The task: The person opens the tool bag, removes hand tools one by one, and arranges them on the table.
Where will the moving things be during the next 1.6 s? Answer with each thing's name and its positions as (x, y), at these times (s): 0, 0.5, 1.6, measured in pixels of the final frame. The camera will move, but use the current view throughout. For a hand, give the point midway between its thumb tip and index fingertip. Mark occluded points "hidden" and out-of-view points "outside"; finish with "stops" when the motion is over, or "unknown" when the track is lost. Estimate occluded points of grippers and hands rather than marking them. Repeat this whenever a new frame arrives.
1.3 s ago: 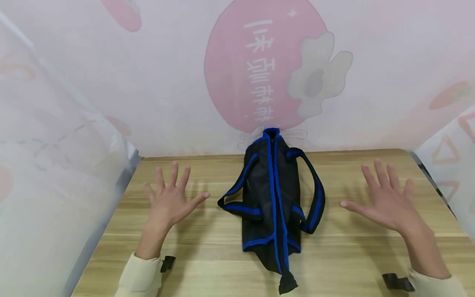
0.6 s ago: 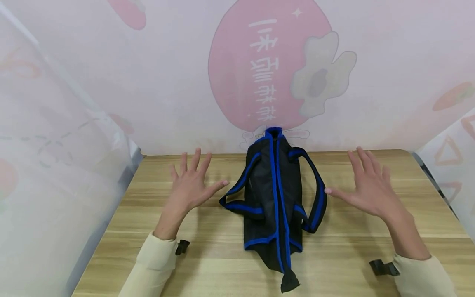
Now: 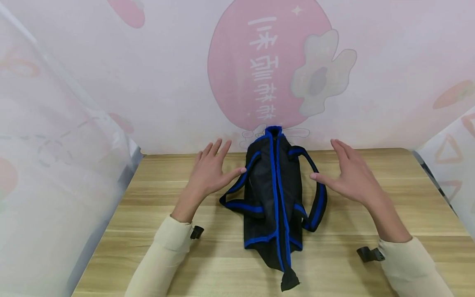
left hand: (229, 154) (243, 145) (255, 135)
right hand: (312, 157) (300, 151) (282, 140)

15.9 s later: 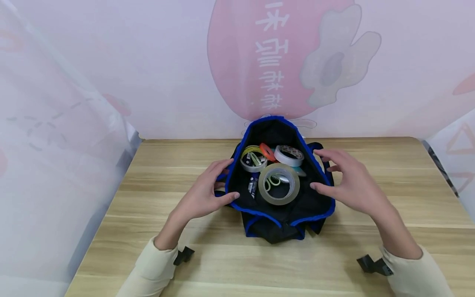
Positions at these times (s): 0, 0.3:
right hand: (302, 168) (291, 165)

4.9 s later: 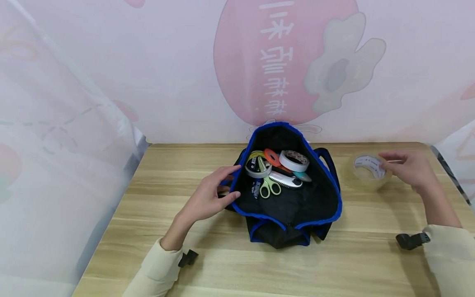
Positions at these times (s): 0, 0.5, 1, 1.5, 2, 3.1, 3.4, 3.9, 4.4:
right hand: (368, 159) (370, 152) (350, 148) (325, 148) (299, 152) (272, 160) (272, 163) (274, 164) (274, 173)

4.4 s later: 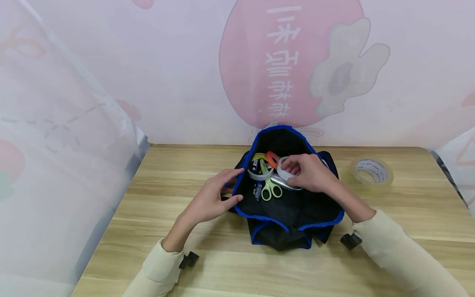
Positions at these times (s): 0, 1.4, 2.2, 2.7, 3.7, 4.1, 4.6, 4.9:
white tape roll with patterned core: (290, 170) (326, 150) (376, 147) (390, 148) (396, 161) stops
right hand: (276, 175) (315, 155) (363, 152) (378, 155) (382, 165) (382, 168) (382, 163) (375, 158)

